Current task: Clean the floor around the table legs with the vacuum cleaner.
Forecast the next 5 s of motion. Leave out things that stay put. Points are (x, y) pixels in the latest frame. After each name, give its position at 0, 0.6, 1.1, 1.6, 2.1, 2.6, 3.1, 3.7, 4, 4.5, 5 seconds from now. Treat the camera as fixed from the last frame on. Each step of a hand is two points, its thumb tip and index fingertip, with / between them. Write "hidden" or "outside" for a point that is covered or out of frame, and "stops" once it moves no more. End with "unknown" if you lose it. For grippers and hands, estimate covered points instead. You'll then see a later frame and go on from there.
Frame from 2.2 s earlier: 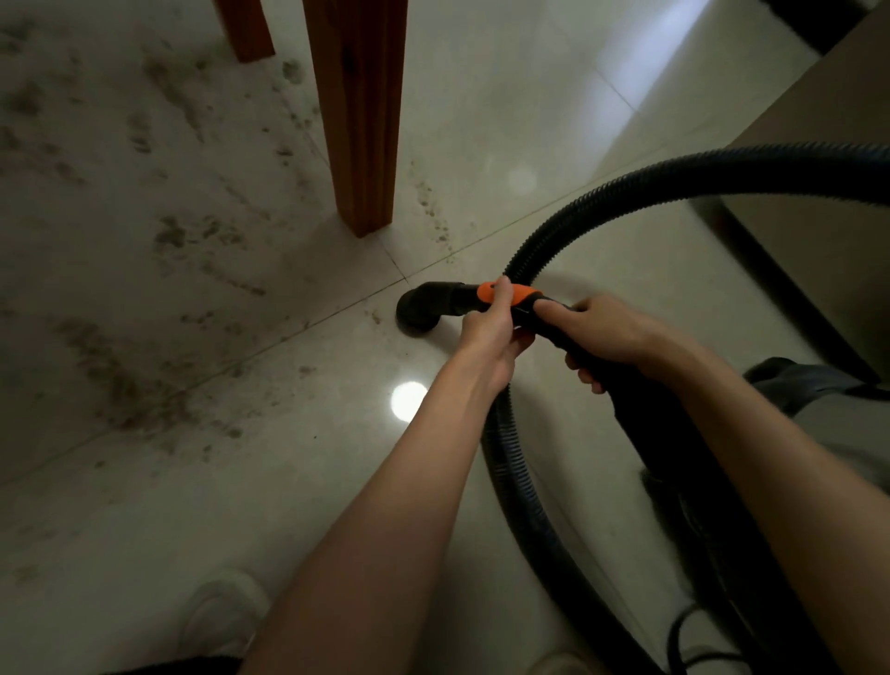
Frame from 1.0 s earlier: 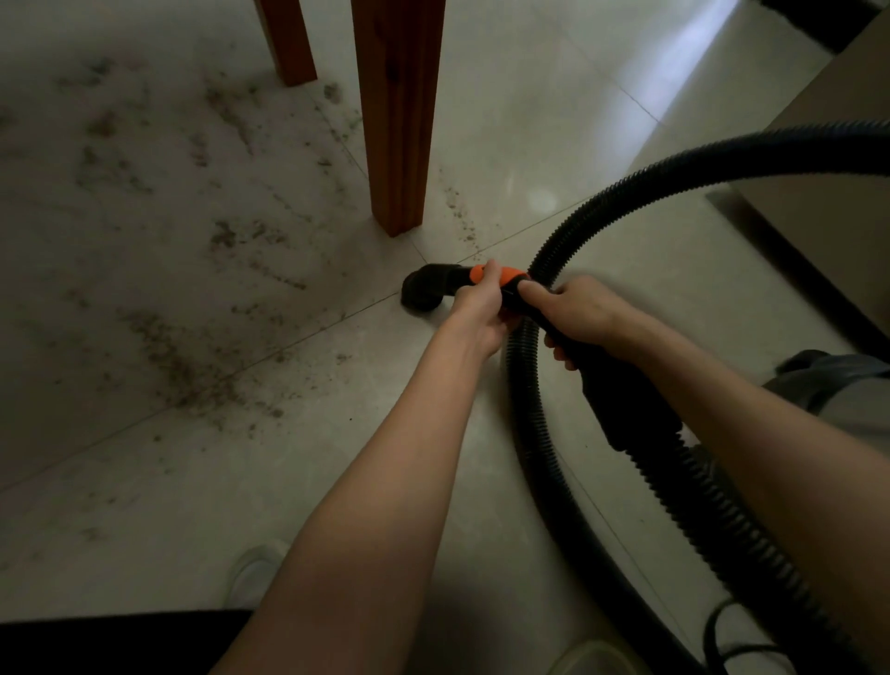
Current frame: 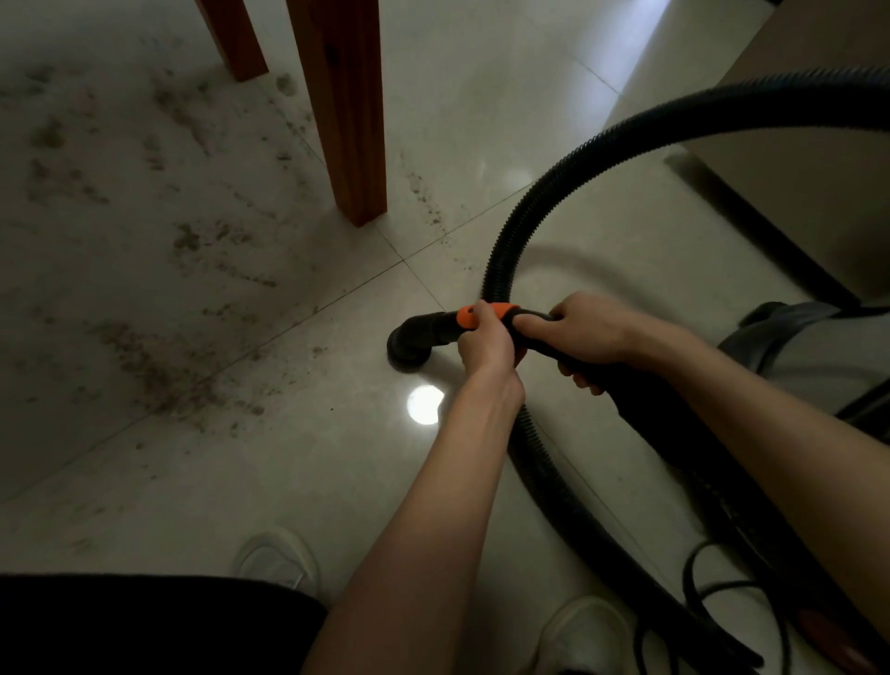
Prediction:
black and orange vacuum handle with round nozzle and hose: (509, 322) (552, 300) (581, 272) (550, 250) (535, 245) (506, 235) (536, 200) (513, 203) (503, 201) (489, 183) (495, 182)
left hand: (489, 303)/(508, 315) (540, 274)/(553, 293) (569, 248)/(574, 272) (541, 225)/(538, 256) (523, 223)/(536, 239) (487, 204)/(500, 226) (533, 187)/(535, 204) (511, 184)/(507, 206) (500, 181)/(498, 204) (482, 165)/(483, 187) (490, 165)/(495, 180)
right hand: (509, 320)/(546, 360) (555, 295)/(587, 344) (581, 268)/(598, 313) (548, 245)/(561, 288) (535, 239)/(534, 287) (504, 243)/(513, 287) (529, 205)/(526, 247) (510, 202)/(504, 245) (497, 200)/(492, 243) (477, 184)/(474, 224) (484, 185)/(481, 224)

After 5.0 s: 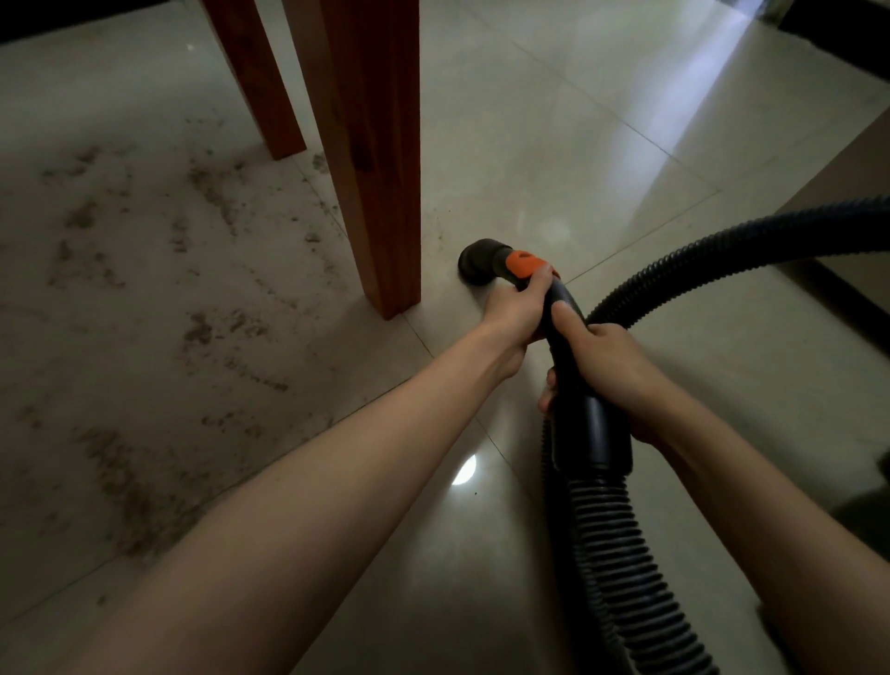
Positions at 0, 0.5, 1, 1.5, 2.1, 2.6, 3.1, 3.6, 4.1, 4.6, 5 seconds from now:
black and orange vacuum handle with round nozzle and hose: (556, 294) (542, 289) (540, 275) (547, 266) (540, 252) (529, 235) (512, 236) (516, 214) (497, 231) (523, 325) (561, 398)
left hand: (549, 269)/(555, 287) (532, 263)/(535, 276) (529, 240)/(526, 262) (535, 227)/(525, 252) (532, 223)/(516, 244) (519, 205)/(505, 227) (499, 210)/(489, 230) (509, 202)/(504, 210) (483, 215)/(485, 224) (514, 291)/(510, 307) (562, 368)/(553, 397)
right hand: (545, 304)/(537, 348) (527, 314)/(528, 346) (525, 295)/(524, 334) (524, 278)/(529, 303) (528, 264)/(522, 296) (516, 248)/(512, 280) (508, 249)/(505, 282) (508, 226)/(506, 254) (486, 239)/(484, 269) (527, 362)/(526, 386) (556, 392)/(564, 441)

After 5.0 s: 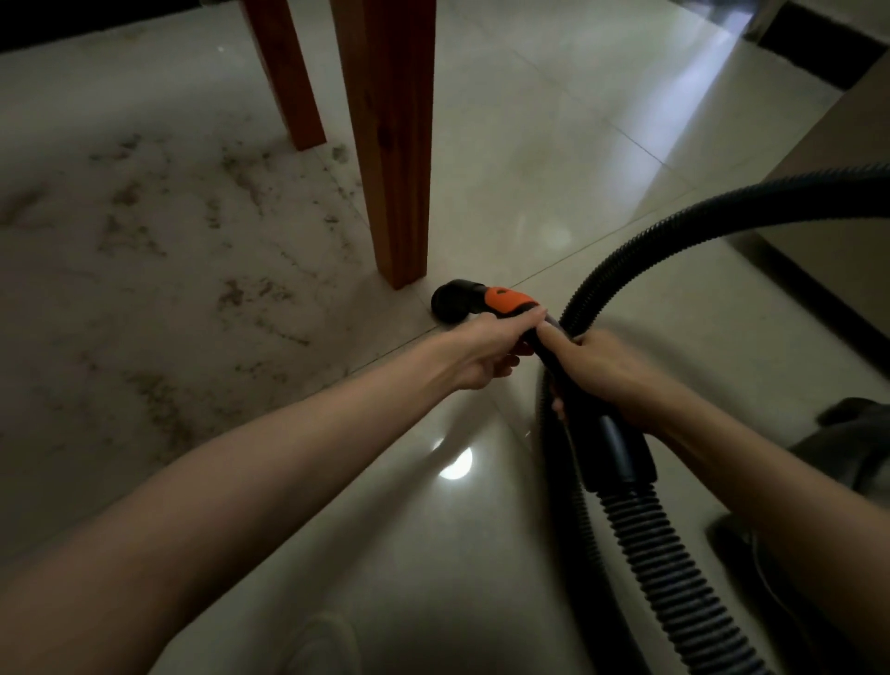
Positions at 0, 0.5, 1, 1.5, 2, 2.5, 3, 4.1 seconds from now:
black and orange vacuum handle with round nozzle and hose: (540, 334) (492, 325) (471, 341) (415, 340) (431, 381) (427, 407) (434, 448) (421, 483)
left hand: (542, 311)/(534, 334) (477, 313)/(485, 324) (473, 317)/(478, 328) (414, 315)/(424, 328) (435, 358)/(442, 369) (429, 376)/(439, 393) (431, 414)/(450, 430) (418, 441)/(431, 466)
right hand: (535, 326)/(542, 369) (487, 331)/(489, 371) (468, 351)/(478, 384) (408, 346)/(425, 382) (424, 389)/(449, 429) (420, 413)/(447, 459) (434, 459)/(465, 502) (415, 475)/(439, 533)

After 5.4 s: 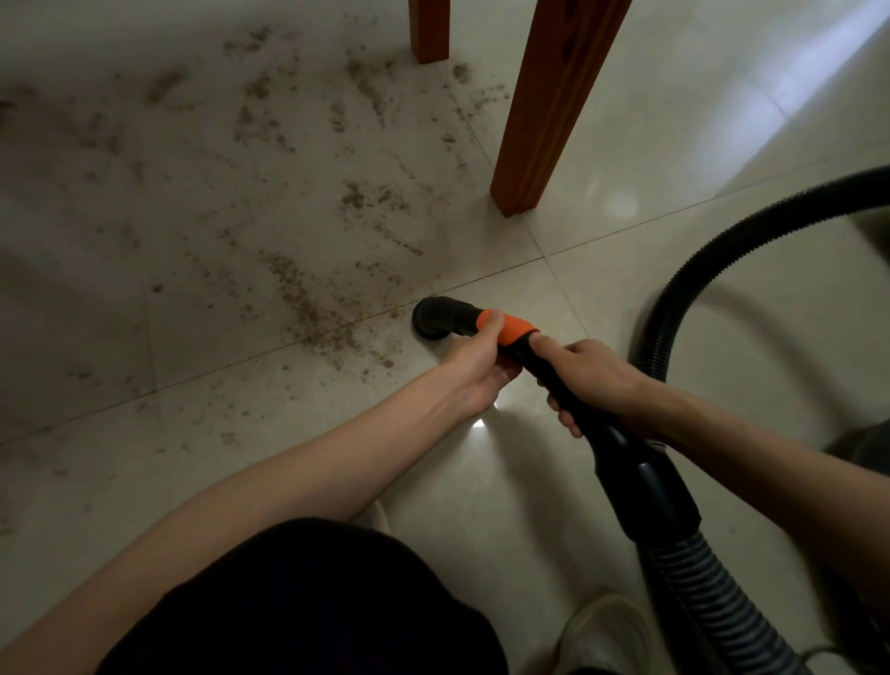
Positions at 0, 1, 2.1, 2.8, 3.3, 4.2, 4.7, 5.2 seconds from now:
black and orange vacuum handle with round nozzle and hose: (524, 349) (511, 305) (496, 261) (438, 226) (404, 214) (410, 218) (473, 220) (438, 197)
left hand: (503, 313)/(506, 334) (491, 276)/(492, 297) (479, 232)/(479, 254) (424, 197)/(437, 218) (389, 180)/(413, 191) (393, 191)/(415, 206) (464, 194)/(472, 212) (425, 172)/(437, 184)
right hand: (526, 336)/(536, 385) (512, 293)/(520, 338) (496, 246)/(501, 287) (434, 211)/(440, 252) (400, 196)/(406, 235) (405, 205)/(410, 245) (470, 209)/(472, 248) (435, 184)/(438, 223)

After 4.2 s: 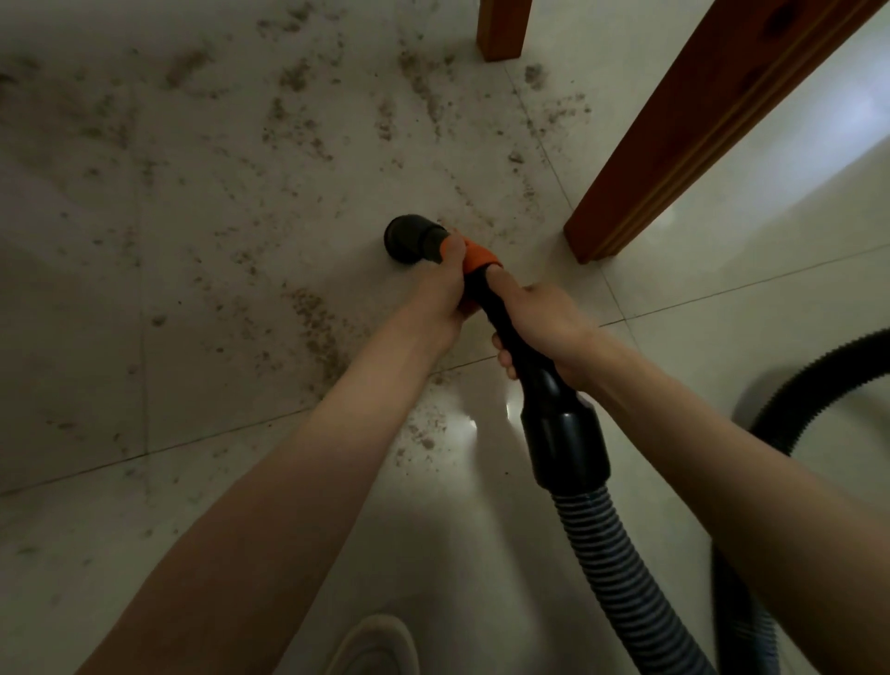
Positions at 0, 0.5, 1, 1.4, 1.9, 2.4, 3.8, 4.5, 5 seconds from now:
black and orange vacuum handle with round nozzle and hose: (481, 283) (567, 296) (519, 257) (583, 284) (618, 302) (613, 276) (613, 221) (617, 223) (561, 181)
left hand: (460, 240)/(486, 262) (555, 256)/(565, 283) (502, 217)/(518, 236) (571, 241)/(575, 263) (601, 259)/(604, 278) (604, 233)/(597, 262) (611, 184)/(597, 218) (608, 197)/(605, 216) (554, 155)/(550, 176)
right hand: (481, 271)/(481, 322) (570, 287)/(564, 337) (523, 245)/(519, 294) (589, 271)/(578, 326) (623, 290)/(616, 345) (621, 267)/(606, 317) (623, 207)/(604, 258) (610, 233)/(607, 270) (546, 191)/(546, 232)

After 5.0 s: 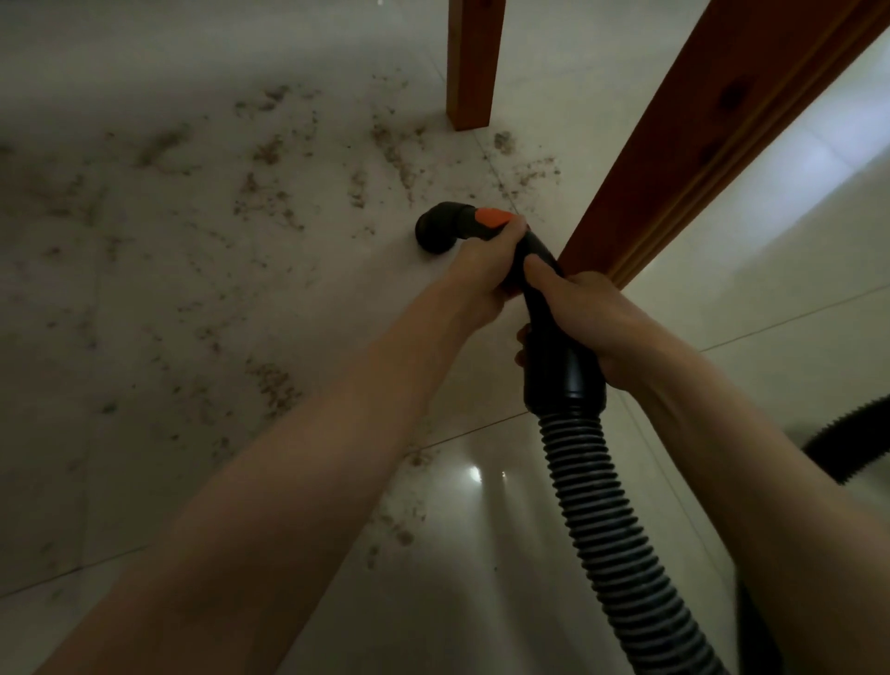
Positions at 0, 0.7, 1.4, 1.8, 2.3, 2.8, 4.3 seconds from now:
black and orange vacuum handle with round nozzle and hose: (531, 250) (584, 247) (562, 284) (583, 330) (623, 437) (597, 486) (485, 452)
left hand: (521, 224)/(521, 243) (576, 220)/(584, 249) (551, 255)/(554, 272) (562, 289)/(560, 313) (621, 404)/(624, 428) (577, 440)/(594, 467) (468, 403)/(488, 423)
right hand: (515, 263)/(519, 303) (566, 258)/(572, 299) (553, 300)/(561, 341) (584, 362)/(604, 409) (627, 450)/(640, 508) (615, 505)/(626, 569) (491, 462)/(521, 519)

